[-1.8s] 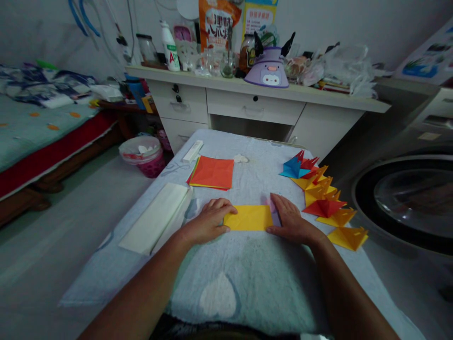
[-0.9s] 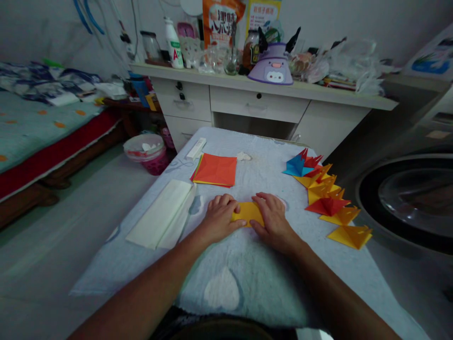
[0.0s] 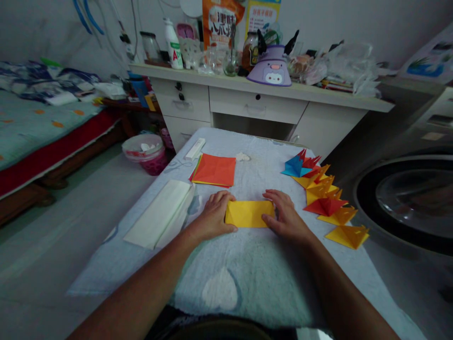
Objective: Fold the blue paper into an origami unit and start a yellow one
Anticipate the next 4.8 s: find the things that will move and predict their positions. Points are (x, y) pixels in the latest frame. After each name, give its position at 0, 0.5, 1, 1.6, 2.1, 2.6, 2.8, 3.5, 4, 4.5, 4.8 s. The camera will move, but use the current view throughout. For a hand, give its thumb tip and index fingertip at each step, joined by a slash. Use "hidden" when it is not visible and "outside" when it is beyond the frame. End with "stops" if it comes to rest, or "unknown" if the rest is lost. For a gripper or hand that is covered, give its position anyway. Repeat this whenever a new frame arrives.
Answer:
yellow origami paper sheet: (250, 214) (248, 216) (252, 214) (250, 212) (246, 208) (251, 207) (250, 209) (248, 212) (250, 208) (251, 201) (250, 194)
left hand: (234, 228)/(237, 204) (238, 224)/(241, 214) (245, 227)/(243, 227) (245, 224)/(242, 224) (224, 194)/(229, 193) (229, 198)/(230, 191) (230, 205)/(232, 197) (223, 205)/(235, 202) (229, 213)/(237, 202) (229, 209)/(234, 208) (232, 205)/(232, 203)
right hand: (265, 215)/(263, 196) (259, 214)/(252, 202) (264, 214)/(257, 203) (264, 215)/(258, 206) (269, 215)/(264, 213) (274, 207)/(270, 204) (271, 207)/(267, 204) (268, 214)/(260, 210) (269, 211)/(264, 206) (269, 208)/(266, 204) (270, 205)/(266, 205)

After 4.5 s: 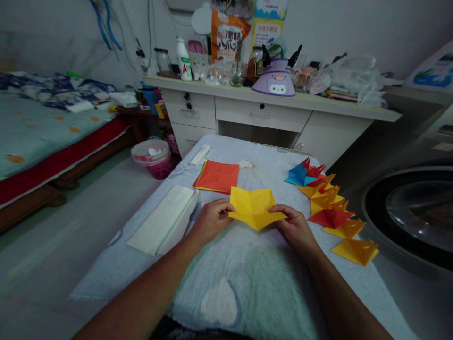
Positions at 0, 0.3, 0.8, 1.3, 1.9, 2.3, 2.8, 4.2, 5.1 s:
yellow origami paper sheet: (253, 209) (252, 202) (251, 203) (253, 207) (252, 213) (251, 214) (252, 215) (250, 216) (252, 223)
left hand: (232, 217)/(237, 216) (234, 213)/(234, 211) (235, 213)/(224, 187) (238, 212)/(240, 205) (238, 210)/(240, 206) (233, 205)/(231, 210) (233, 206)/(231, 209) (231, 203)/(229, 207) (232, 212)/(233, 216)
right hand: (272, 218)/(269, 213) (272, 214)/(269, 214) (273, 212)/(278, 200) (271, 214)/(266, 210) (278, 209)/(277, 213) (275, 212)/(275, 213) (276, 211)/(276, 216) (273, 212)/(276, 221) (271, 216)/(275, 224)

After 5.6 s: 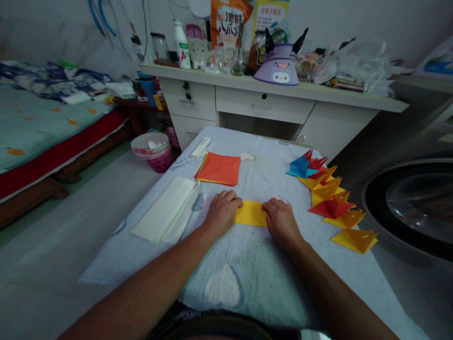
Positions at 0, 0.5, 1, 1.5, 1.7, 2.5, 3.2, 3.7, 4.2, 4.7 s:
yellow origami paper sheet: (251, 213) (251, 212) (252, 213) (252, 213) (253, 213) (252, 213) (253, 213) (257, 210) (259, 210) (264, 213)
left hand: (236, 206)/(242, 207) (243, 220)/(241, 210) (235, 222)/(239, 210) (222, 219)/(237, 211) (222, 220)/(237, 210) (238, 223)/(240, 193) (236, 219)/(240, 197) (236, 205)/(236, 202) (246, 222)/(249, 224) (241, 215)/(246, 217)
right hand: (269, 211)/(262, 210) (248, 219)/(262, 211) (269, 221)/(278, 196) (279, 225)/(279, 197) (283, 223)/(278, 197) (274, 212)/(270, 204) (274, 210)/(272, 205) (277, 209)/(277, 207) (290, 203)/(285, 203) (288, 204)/(291, 204)

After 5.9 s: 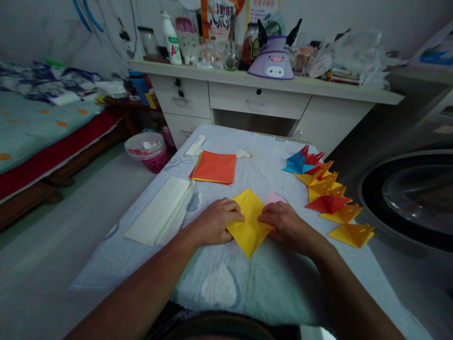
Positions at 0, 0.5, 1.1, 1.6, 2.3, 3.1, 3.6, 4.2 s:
yellow origami paper sheet: (249, 221) (252, 204) (249, 204) (249, 205) (251, 205) (258, 215) (258, 216) (256, 213)
left hand: (235, 232)/(245, 222) (237, 209)/(234, 210) (234, 209)/(235, 198) (231, 207)/(231, 200) (237, 210)/(238, 200) (245, 215)/(242, 221) (244, 215)/(241, 221) (241, 210)/(237, 215)
right hand: (269, 228)/(257, 224) (267, 212)/(270, 217) (267, 209)/(266, 198) (266, 212)/(266, 199) (264, 213)/(263, 195) (264, 208)/(266, 215) (263, 207)/(265, 214) (265, 203)/(266, 205)

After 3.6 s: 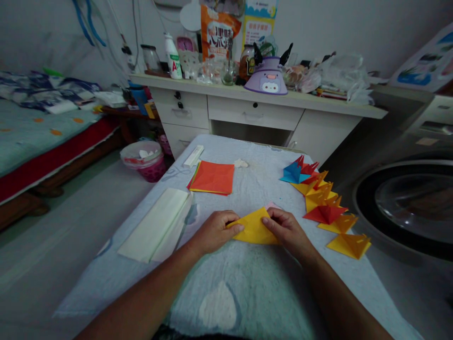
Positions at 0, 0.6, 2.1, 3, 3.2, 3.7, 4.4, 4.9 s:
yellow origami paper sheet: (257, 228) (255, 224) (248, 213) stops
left hand: (243, 227)/(240, 234) (240, 222)/(236, 227) (239, 225)/(241, 227) (212, 223)/(231, 215) (211, 223)/(232, 212) (206, 226)/(228, 210) (228, 222)/(230, 220) (226, 204)/(231, 206)
right hand: (263, 219)/(264, 226) (264, 214)/(265, 216) (247, 224)/(252, 220) (272, 231)/(273, 199) (276, 231)/(273, 199) (285, 233)/(276, 201) (267, 222)/(264, 209) (274, 217)/(268, 218)

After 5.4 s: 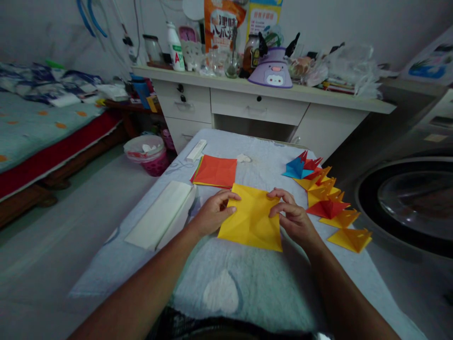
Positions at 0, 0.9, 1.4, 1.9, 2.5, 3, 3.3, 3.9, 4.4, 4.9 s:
yellow origami paper sheet: (252, 218) (243, 205) (247, 209) (248, 207) (250, 210) (251, 209) (251, 209) (250, 211) (249, 211) (252, 209)
left hand: (235, 210)/(240, 201) (233, 206)/(234, 191) (219, 214)/(236, 197) (237, 222)/(239, 223) (238, 215)/(239, 205) (238, 213)/(240, 198) (237, 213)/(240, 197) (237, 214)/(242, 205) (241, 216)/(242, 213) (249, 224)/(254, 217)
right hand: (271, 213)/(270, 219) (256, 230)/(251, 206) (263, 217)/(254, 212) (263, 225)/(257, 223) (263, 216)/(265, 218) (259, 222)/(261, 195) (259, 221)/(259, 197) (265, 217)/(264, 202) (264, 216)/(259, 211) (263, 215)/(259, 209)

